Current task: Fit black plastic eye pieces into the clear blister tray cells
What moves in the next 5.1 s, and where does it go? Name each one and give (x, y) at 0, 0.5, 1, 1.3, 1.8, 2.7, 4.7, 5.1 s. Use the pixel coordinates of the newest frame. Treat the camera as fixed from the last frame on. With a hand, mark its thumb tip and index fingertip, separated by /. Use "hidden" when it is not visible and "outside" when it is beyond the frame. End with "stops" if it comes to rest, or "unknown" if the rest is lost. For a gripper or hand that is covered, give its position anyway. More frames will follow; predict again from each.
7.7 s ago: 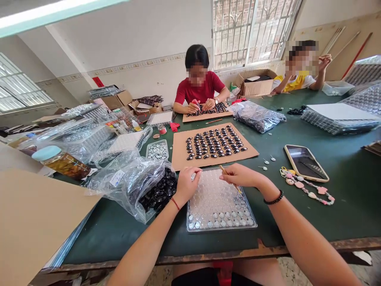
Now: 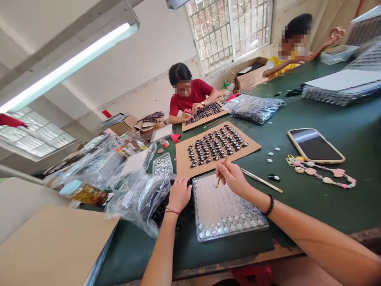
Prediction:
wooden pick-up stick: (221, 172) (220, 175) (221, 176) (221, 178) (216, 187) (212, 190) (218, 171) (221, 185)
black oval plastic eye piece: hidden hidden (198, 185) (200, 190) (200, 192) (199, 193) (182, 141) hidden
left hand: (191, 185)/(191, 179) (190, 182)/(191, 183) (197, 183)/(202, 182) (201, 186)/(202, 187) (209, 191)/(208, 186) (208, 191)/(209, 187) (180, 134)/(182, 135) (197, 178)/(193, 172)
right hand: (218, 163)/(218, 174) (217, 166)/(217, 178) (222, 168)/(217, 179) (223, 170)/(218, 181) (211, 186)/(212, 190) (209, 192)/(209, 195) (212, 164)/(214, 179) (211, 172)/(215, 186)

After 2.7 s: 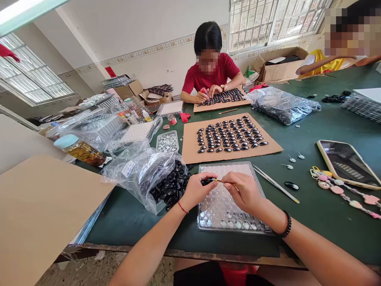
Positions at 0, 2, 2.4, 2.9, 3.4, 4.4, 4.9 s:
wooden pick-up stick: (228, 183) (236, 164) (239, 180) (234, 176) (225, 176) (233, 161) (235, 161)
black oval plastic eye piece: (207, 181) (193, 122) hidden hidden hidden hidden hidden
black oval plastic eye piece: hidden hidden (209, 168) (192, 165) (185, 166) (194, 165) (206, 168)
left hand: (218, 182)/(218, 177) (193, 113)/(194, 115) (207, 165)/(203, 158) (197, 168)/(192, 158) (190, 159)/(189, 157) (197, 157)/(197, 159) (216, 166)/(216, 161)
right hand: (225, 185)/(222, 188) (232, 155)/(230, 171) (231, 163)/(230, 179) (238, 159)/(233, 171) (227, 161)/(225, 172) (228, 162)/(230, 162) (241, 158)/(235, 159)

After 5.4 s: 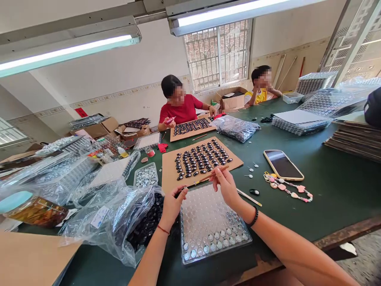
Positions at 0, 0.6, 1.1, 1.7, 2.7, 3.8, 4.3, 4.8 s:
wooden pick-up stick: (213, 175) (207, 187) (204, 194) (206, 197) (214, 192) (213, 196) (209, 188) (215, 179)
black oval plastic eye piece: (179, 192) (186, 199) (185, 199) (184, 201) (191, 201) (192, 201) (191, 202) (180, 194)
small silver disc insert: (196, 184) (194, 194) (192, 197) (192, 198) (194, 196) (195, 200) hidden hidden
left hand: (185, 187)/(184, 183) (193, 194)/(195, 188) (192, 195)/(194, 197) (191, 194)/(193, 198) (203, 201)/(201, 197) (202, 202)/(201, 195) (198, 197)/(201, 197) (184, 188)/(185, 188)
right hand: (218, 169)/(213, 173) (205, 187)/(204, 193) (203, 195)/(201, 197) (199, 198)/(200, 200) (205, 193)/(204, 195) (203, 197)/(204, 202) (202, 190)/(204, 197) (211, 175)/(211, 183)

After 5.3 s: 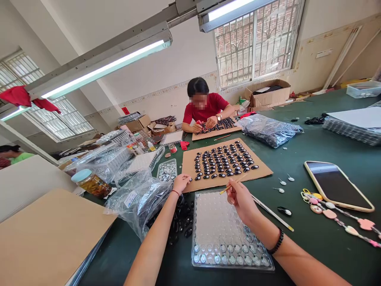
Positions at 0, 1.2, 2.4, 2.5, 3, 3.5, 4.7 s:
black oval plastic eye piece: hidden (199, 199) (205, 198) (205, 197) (204, 197) (205, 201) (207, 202)
small silver disc insert: hidden (220, 199) (211, 193) (212, 193) stops
left hand: (191, 177)/(191, 178) (202, 187)/(205, 188) (210, 200)/(209, 192) (211, 201)/(210, 191) (209, 195)/(210, 195) (215, 199)/(216, 196) (215, 199)/(215, 207)
right hand: (230, 179)/(230, 188) (226, 189)/(228, 194) (223, 190)/(224, 195) (223, 191)/(223, 196) (221, 192)/(222, 197) (223, 191)/(223, 196) (225, 189)/(225, 194)

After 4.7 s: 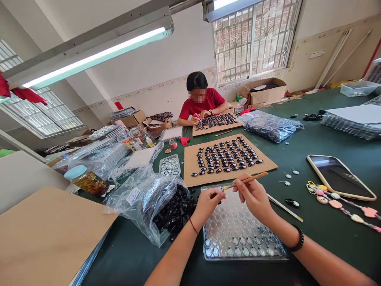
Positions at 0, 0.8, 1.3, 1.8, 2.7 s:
wooden pick-up stick: (246, 181) (240, 190) (240, 192) (235, 197) (221, 212)
black oval plastic eye piece: (215, 196) (221, 194) (222, 196) (219, 197) (195, 170)
left hand: (225, 192)/(224, 201) (230, 199)/(228, 192) (230, 201)/(229, 193) (228, 198)/(229, 195) (196, 167)/(195, 169)
right hand: (238, 182)/(237, 186) (232, 191)/(230, 195) (232, 193)/(230, 197) (229, 196)/(229, 200) (224, 210)/(224, 214)

